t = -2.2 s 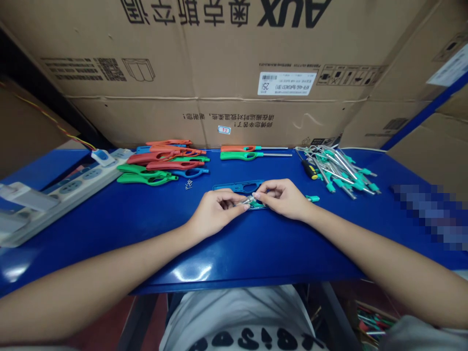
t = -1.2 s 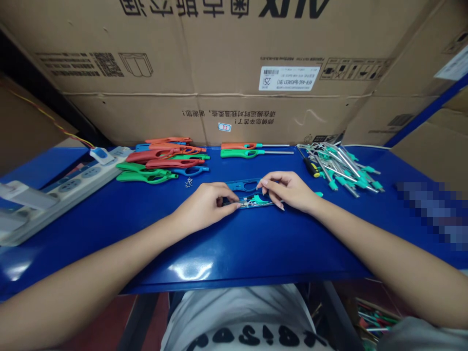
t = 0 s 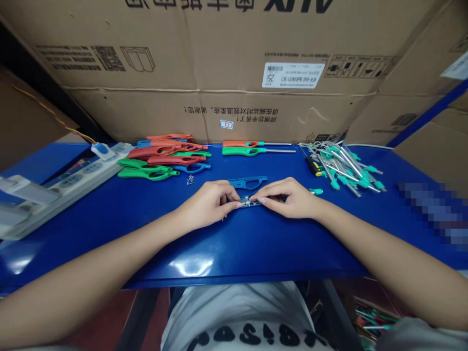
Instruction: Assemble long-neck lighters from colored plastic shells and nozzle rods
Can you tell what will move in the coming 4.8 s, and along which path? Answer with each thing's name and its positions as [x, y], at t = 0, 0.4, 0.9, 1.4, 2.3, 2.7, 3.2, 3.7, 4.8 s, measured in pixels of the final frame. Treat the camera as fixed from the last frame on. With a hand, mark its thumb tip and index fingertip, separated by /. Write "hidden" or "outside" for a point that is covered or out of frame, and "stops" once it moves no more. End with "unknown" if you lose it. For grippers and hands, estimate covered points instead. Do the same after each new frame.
left hand: [241, 204]/[240, 206] [242, 205]/[241, 206] [241, 205]/[241, 204] [248, 212]/[253, 200] [251, 215]/[261, 206] [251, 215]/[261, 205] [250, 214]/[263, 204] [248, 213]/[262, 204] [243, 200]/[246, 197]
right hand: [260, 203]/[249, 203] [260, 205]/[248, 206] [265, 189]/[258, 187] [269, 203]/[268, 201] [270, 200]/[269, 202] [267, 202]/[268, 202] [266, 201]/[268, 202] [270, 201]/[268, 202] [271, 191]/[263, 191]

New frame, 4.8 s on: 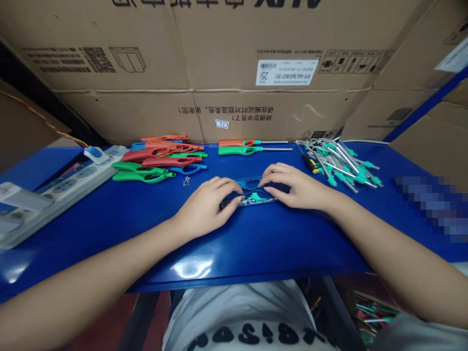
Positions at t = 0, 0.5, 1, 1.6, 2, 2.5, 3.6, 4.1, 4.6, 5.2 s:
blue plastic shell half: [244, 182] [247, 179] [247, 182] [246, 196] [245, 198] [247, 198] [247, 193] [240, 200] [239, 191] [241, 187]
blue lighter body with metal nozzle rod: [248, 200] [247, 200] [247, 201] [247, 202] [246, 202] [247, 201] [246, 195] [239, 202] [239, 192] [240, 189]
teal nozzle collar: hidden hidden hidden hidden hidden hidden hidden [309, 188] [313, 172] [315, 169]
left hand: [240, 200]/[243, 197] [236, 202]/[237, 202] [237, 194]/[242, 177] [238, 208]/[243, 194] [237, 207]/[240, 195] [237, 208]/[239, 198] [241, 202]/[236, 196] [236, 210]/[241, 191] [238, 200]/[244, 193] [232, 199]/[242, 181]
right hand: [268, 190]/[260, 190] [271, 187]/[265, 187] [264, 176]/[266, 175] [261, 203]/[256, 190] [260, 206]/[256, 194] [259, 207]/[255, 194] [256, 195]/[255, 192] [248, 196]/[248, 200] [256, 191]/[253, 190] [262, 185]/[258, 184]

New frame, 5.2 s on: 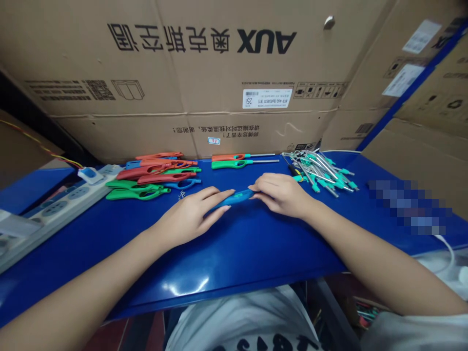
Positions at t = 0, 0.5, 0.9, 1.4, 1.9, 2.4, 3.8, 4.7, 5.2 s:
blue plastic shell half: [234, 198] [224, 186] [224, 188] [227, 198] [227, 203] [226, 206] [244, 205] [248, 219] [254, 216]
blue lighter body with metal nozzle rod: [234, 200] [224, 188] [224, 190] [227, 200] [227, 205] [226, 207] [244, 207] [248, 221] [254, 218]
teal nozzle collar: [298, 178] [278, 173] [269, 178] [253, 195] [253, 200] [253, 202] [269, 199] [276, 203] [280, 205]
black and yellow screwdriver: [296, 171] [296, 171] [296, 171] [296, 171] [296, 171] [296, 171] [295, 154] [213, 171] [252, 163]
small metal screw: hidden hidden hidden hidden hidden hidden hidden [190, 195] [230, 194]
left hand: [227, 210]/[235, 192] [218, 198]/[221, 186] [217, 199]/[222, 188] [226, 206]/[231, 199] [229, 207]/[224, 221] [228, 213]/[229, 214] [227, 214]/[234, 204] [240, 233]/[250, 219] [242, 221]/[241, 206]
right hand: [253, 196]/[250, 194] [269, 179]/[264, 167] [267, 182]/[265, 181] [252, 199]/[249, 194] [254, 202]/[254, 204] [255, 203]/[253, 206] [288, 158]/[290, 157] [220, 168]/[223, 168] [262, 137]/[258, 156]

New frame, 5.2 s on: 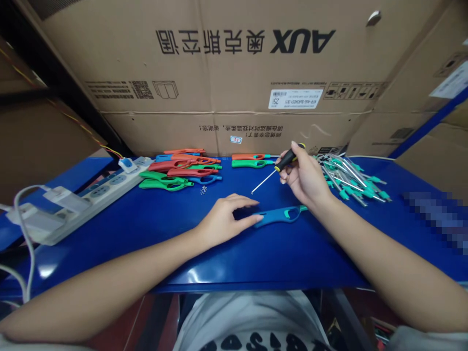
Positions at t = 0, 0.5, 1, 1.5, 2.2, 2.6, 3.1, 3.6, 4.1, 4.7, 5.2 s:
black and yellow screwdriver: [284, 162] [282, 165] [284, 165] [284, 165] [284, 166] [286, 166] [285, 169] [282, 167] [282, 171] [276, 179] [275, 184]
small metal screw: [252, 192] [250, 198] [252, 200] [253, 200] [254, 203] [255, 204] [256, 208] [258, 209] [262, 213] [261, 212] hidden
left hand: [263, 219]/[262, 204] [253, 203]/[255, 204] [256, 206]/[257, 207] [255, 205]/[257, 207] [256, 207]/[258, 210] [255, 209]/[257, 211] [258, 212]/[258, 215] [258, 215]/[259, 215] [263, 222]/[264, 222] [259, 230]/[265, 209] [260, 229]/[261, 219]
right hand: [291, 137]/[284, 156] [292, 137]/[280, 159] [293, 136]/[281, 159] [289, 140]/[282, 159] [287, 139]/[282, 160] [285, 141]/[283, 160] [284, 146]/[280, 160] [279, 169]/[278, 131] [265, 187]/[269, 144] [261, 193]/[259, 158] [254, 202]/[251, 166]

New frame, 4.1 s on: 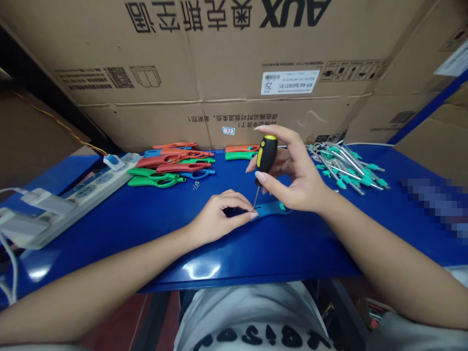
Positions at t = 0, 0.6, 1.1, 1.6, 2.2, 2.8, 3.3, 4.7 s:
black and yellow screwdriver: [265, 161] [258, 170] [255, 176] [257, 176] [256, 175] [260, 176] [255, 173] [266, 175]
left hand: [257, 216]/[258, 216] [254, 224]/[260, 203] [254, 223]/[255, 213] stops
right hand: [256, 180]/[258, 132] [252, 186]/[249, 148] [246, 196]/[240, 157] [248, 188]/[239, 155] [251, 182]/[241, 147] [251, 177]/[244, 155] [256, 171]/[237, 149] [252, 172]/[252, 161]

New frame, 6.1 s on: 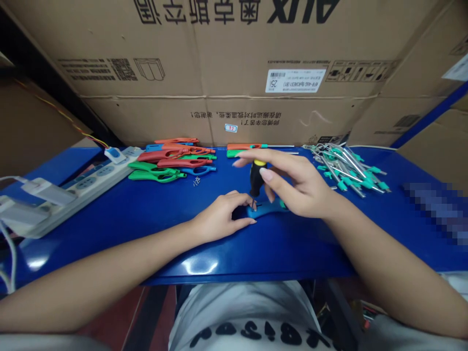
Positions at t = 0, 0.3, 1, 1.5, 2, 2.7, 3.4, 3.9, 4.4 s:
black and yellow screwdriver: [257, 178] [263, 184] [260, 174] [266, 176] [265, 180] [254, 175] [257, 183] [259, 178] [260, 174]
right hand: [263, 175]/[238, 162] [252, 194]/[244, 175] [254, 176]/[244, 159] [254, 180]/[255, 168] [250, 189]/[249, 168] [264, 170]/[237, 157] [252, 184]/[242, 173] [254, 179]/[245, 165] [254, 171]/[246, 157]

